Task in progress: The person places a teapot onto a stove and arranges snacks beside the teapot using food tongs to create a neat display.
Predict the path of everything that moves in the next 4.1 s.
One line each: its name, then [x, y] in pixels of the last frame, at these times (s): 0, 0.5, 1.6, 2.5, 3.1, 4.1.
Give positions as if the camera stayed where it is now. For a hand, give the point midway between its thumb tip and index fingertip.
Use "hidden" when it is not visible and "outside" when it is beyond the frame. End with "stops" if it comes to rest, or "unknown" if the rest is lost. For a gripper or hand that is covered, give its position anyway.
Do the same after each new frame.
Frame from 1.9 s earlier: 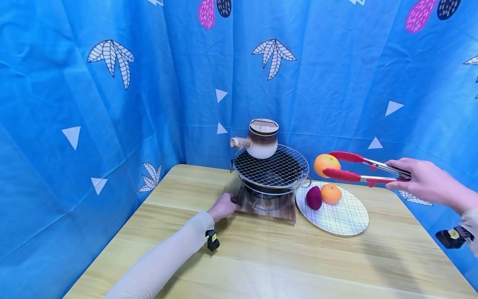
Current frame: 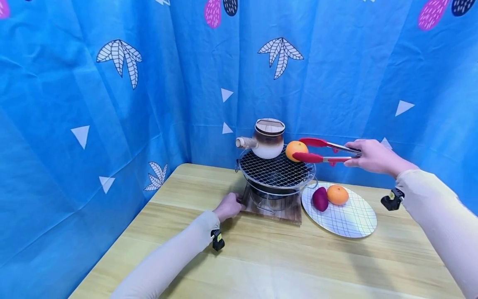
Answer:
red-tipped metal tongs: [326, 152] [324, 153] [346, 160] [367, 176] [372, 187] [372, 195]
right hand: [342, 155] [339, 156] [361, 166] [386, 185] [391, 195] [390, 203]

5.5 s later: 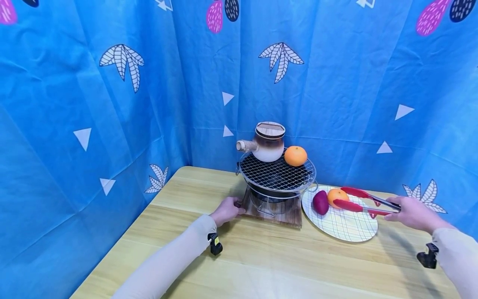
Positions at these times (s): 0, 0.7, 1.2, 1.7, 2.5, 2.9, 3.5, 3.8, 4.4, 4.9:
red-tipped metal tongs: [367, 202] [369, 201] [376, 194] [379, 185] [379, 176] [373, 172] [356, 168] [349, 167] [341, 167] [337, 165]
orange mandarin: [338, 198] [340, 197] [343, 188] [345, 179] [340, 172] [334, 169] [318, 166] [312, 166] [305, 167] [302, 166]
right hand: [383, 211] [387, 210] [395, 203] [401, 195] [402, 185] [394, 180] [375, 173] [368, 172] [359, 171] [354, 170]

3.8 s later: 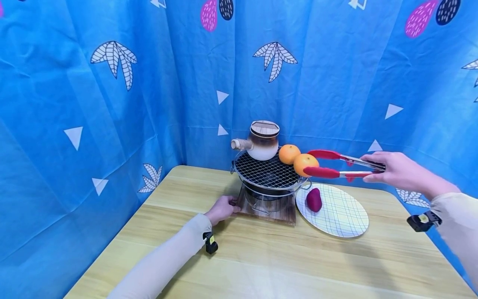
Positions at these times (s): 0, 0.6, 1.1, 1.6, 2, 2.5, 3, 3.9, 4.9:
red-tipped metal tongs: [341, 165] [334, 165] [330, 163] [329, 165] [330, 166] [328, 168] [332, 168] [352, 182] [352, 201]
orange mandarin: [305, 164] [299, 166] [297, 165] stops
right hand: [360, 170] [351, 169] [347, 168] [346, 169] [346, 172] [345, 173] [350, 173] [371, 189] [370, 209]

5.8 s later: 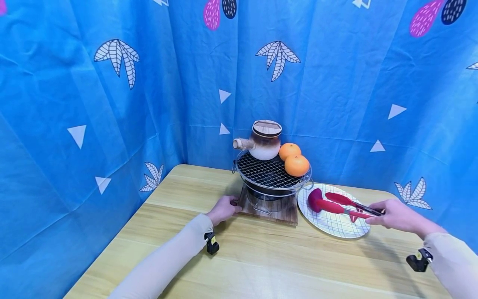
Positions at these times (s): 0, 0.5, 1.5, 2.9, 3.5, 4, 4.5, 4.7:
red-tipped metal tongs: [347, 207] [342, 206] [339, 204] [348, 201] [358, 196] [362, 188] [366, 179] [367, 178]
purple sweet potato: [315, 199] [315, 199] [315, 198] [320, 195] [327, 187] [329, 179] [329, 170] [329, 167]
right hand: [364, 217] [359, 215] [353, 218] [364, 212] [377, 206] [383, 196] [387, 190] [388, 187]

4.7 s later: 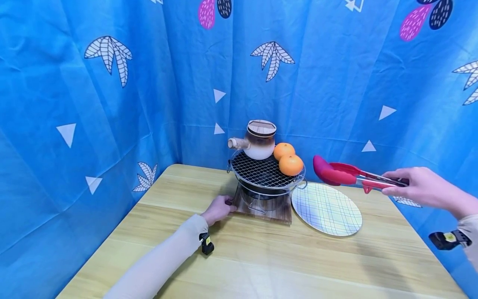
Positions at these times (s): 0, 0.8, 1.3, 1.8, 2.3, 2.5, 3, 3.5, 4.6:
red-tipped metal tongs: [358, 177] [358, 170] [347, 165] [333, 162] [316, 160] [308, 161] [295, 162] [289, 164] [287, 163]
purple sweet potato: [323, 167] [317, 160] [307, 156] [294, 156] [277, 155] [272, 157] [260, 161] [256, 164] [257, 166]
right hand: [379, 186] [379, 177] [369, 172] [355, 169] [335, 165] [328, 165] [312, 166] [305, 167] [304, 165]

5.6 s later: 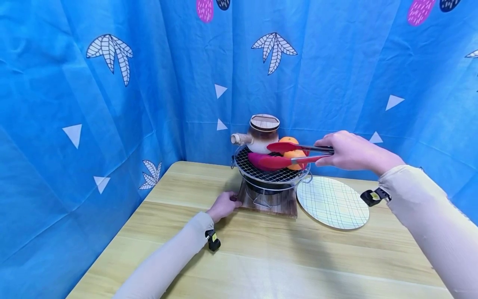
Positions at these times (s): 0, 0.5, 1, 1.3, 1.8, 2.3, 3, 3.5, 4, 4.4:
red-tipped metal tongs: [294, 154] [311, 153] [334, 156] [346, 159] [359, 170] [367, 181] [372, 194] [374, 200] [373, 206] [372, 209]
right hand: [313, 157] [330, 157] [354, 162] [366, 167] [379, 179] [386, 190] [392, 203] [392, 208] [391, 213] [390, 216]

